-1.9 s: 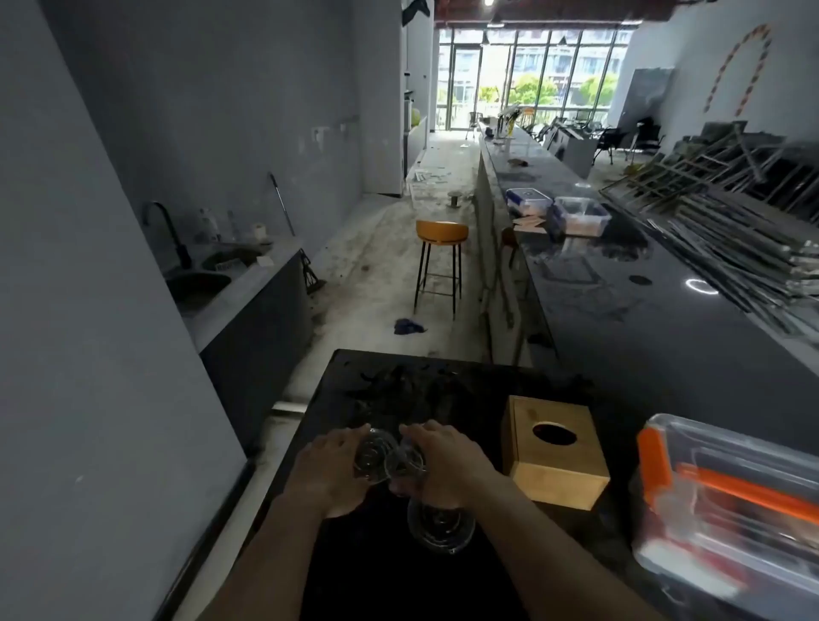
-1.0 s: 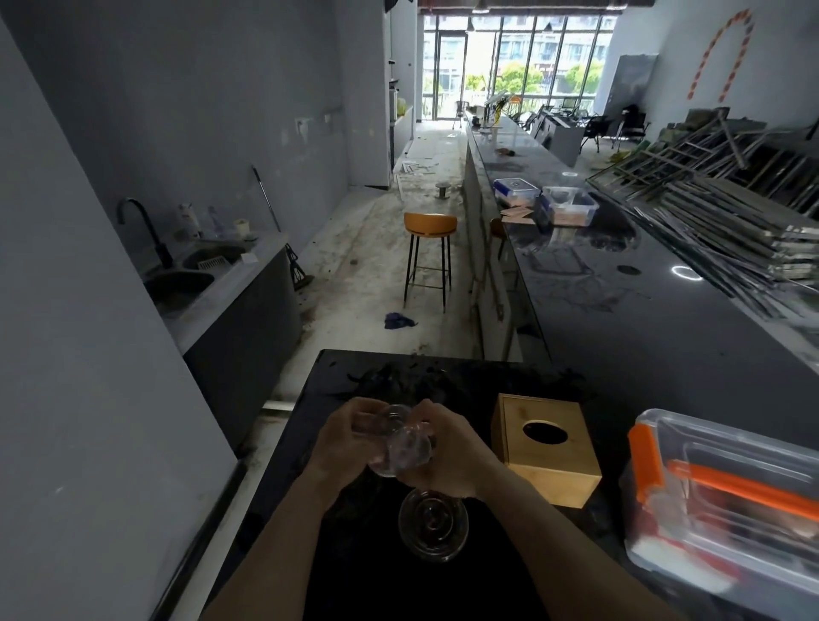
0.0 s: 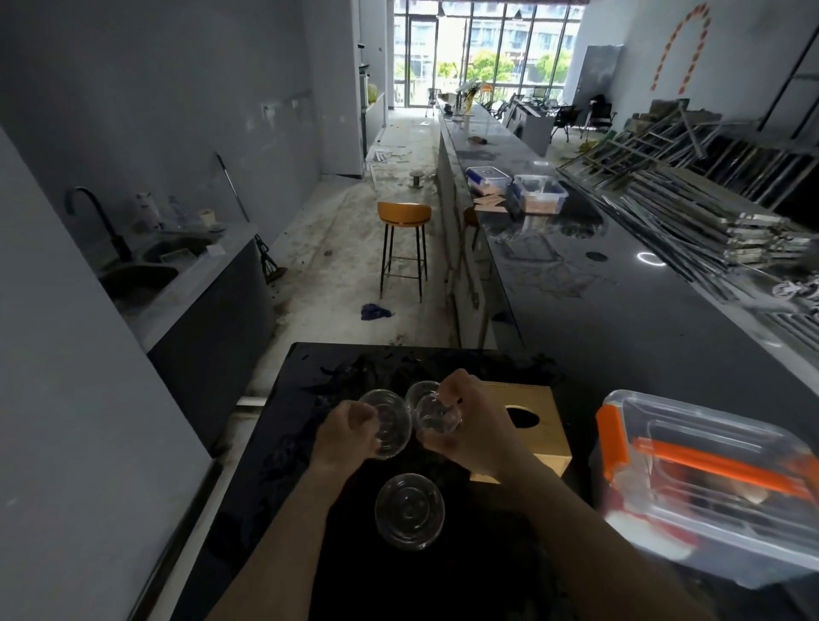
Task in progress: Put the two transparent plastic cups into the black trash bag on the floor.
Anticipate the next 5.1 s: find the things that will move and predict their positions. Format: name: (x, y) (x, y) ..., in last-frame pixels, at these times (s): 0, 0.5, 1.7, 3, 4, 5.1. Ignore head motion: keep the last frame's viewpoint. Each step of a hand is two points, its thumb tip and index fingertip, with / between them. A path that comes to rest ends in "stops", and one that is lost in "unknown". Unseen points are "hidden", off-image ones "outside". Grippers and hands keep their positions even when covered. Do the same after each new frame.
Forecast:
small transparent plastic cup: (431, 407) (434, 410) (157, 571) outside hidden hidden
wide transparent plastic cup: (383, 424) (413, 509) (103, 586) outside hidden hidden
wide transparent plastic cup: (409, 511) (416, 524) (115, 591) outside hidden hidden
left hand: (375, 425)/(375, 422) (421, 539)/(402, 485) (111, 608)/(94, 555) outside outside outside
right hand: (418, 439)/(440, 398) (419, 440)/(442, 399) outside/(155, 544) outside outside outside

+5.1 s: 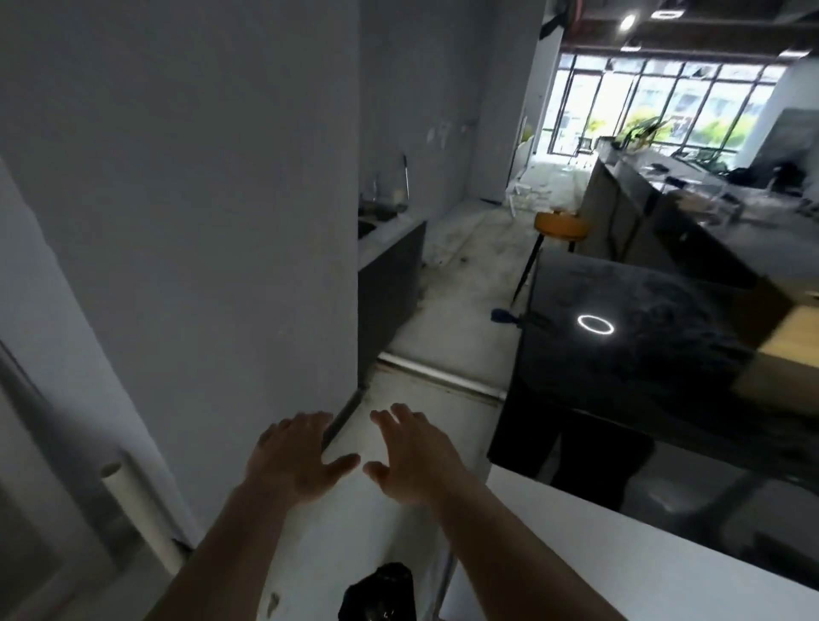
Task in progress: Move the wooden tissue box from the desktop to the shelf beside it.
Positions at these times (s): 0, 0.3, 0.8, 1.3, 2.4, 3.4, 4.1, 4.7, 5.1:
wooden tissue box: (787, 327) (787, 327) (787, 327) (787, 327) (637, 293) hidden hidden hidden hidden
left hand: (360, 450)/(332, 408) (417, 375)/(387, 328) (698, 292)/(641, 260) outside/(761, 285) (614, 256)/(615, 274) unknown
right hand: (366, 461)/(374, 404) (439, 387)/(448, 332) (778, 328)/(804, 280) outside (722, 257)/(701, 266) unknown

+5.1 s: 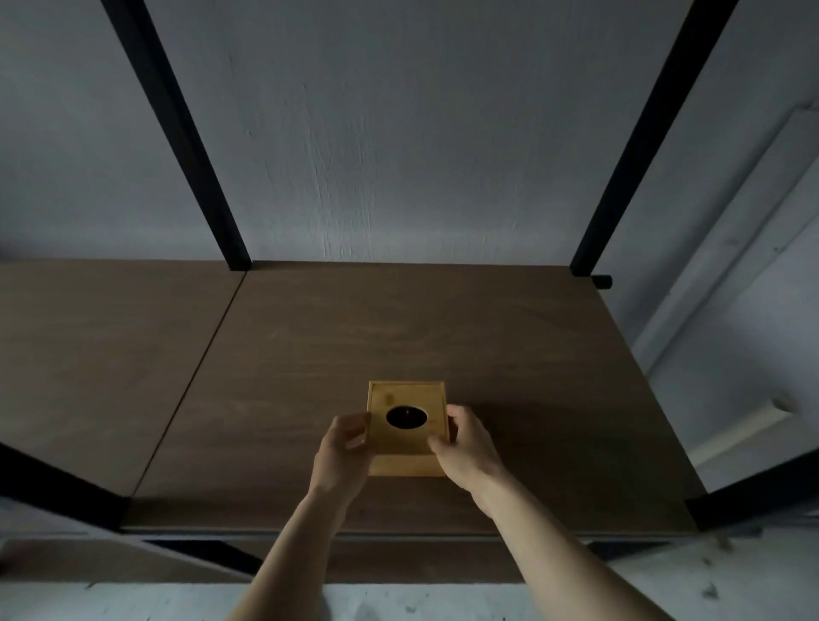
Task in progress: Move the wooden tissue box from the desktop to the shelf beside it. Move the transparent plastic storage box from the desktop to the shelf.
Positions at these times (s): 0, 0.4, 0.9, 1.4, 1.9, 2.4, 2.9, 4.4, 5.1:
left hand: (383, 447)/(373, 424) (410, 420)/(383, 398) (771, 590)/(694, 443) unknown
right hand: (433, 436)/(441, 407) (450, 437)/(478, 401) (786, 583)/outside unknown

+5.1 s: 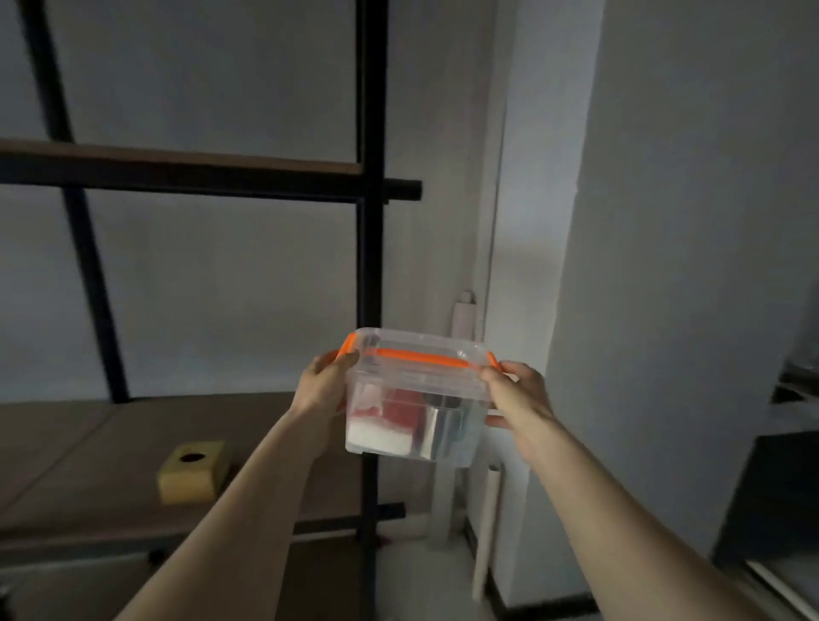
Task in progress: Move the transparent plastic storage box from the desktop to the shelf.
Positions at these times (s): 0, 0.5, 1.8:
clear storage box with orange handle: (417, 397) (317, 423) (279, 436)
left hand: (356, 352)/(352, 354) (248, 389)/(238, 391) (239, 429)/(235, 428)
right hand: (469, 363)/(481, 364) (373, 377)/(380, 382) (298, 424)/(317, 417)

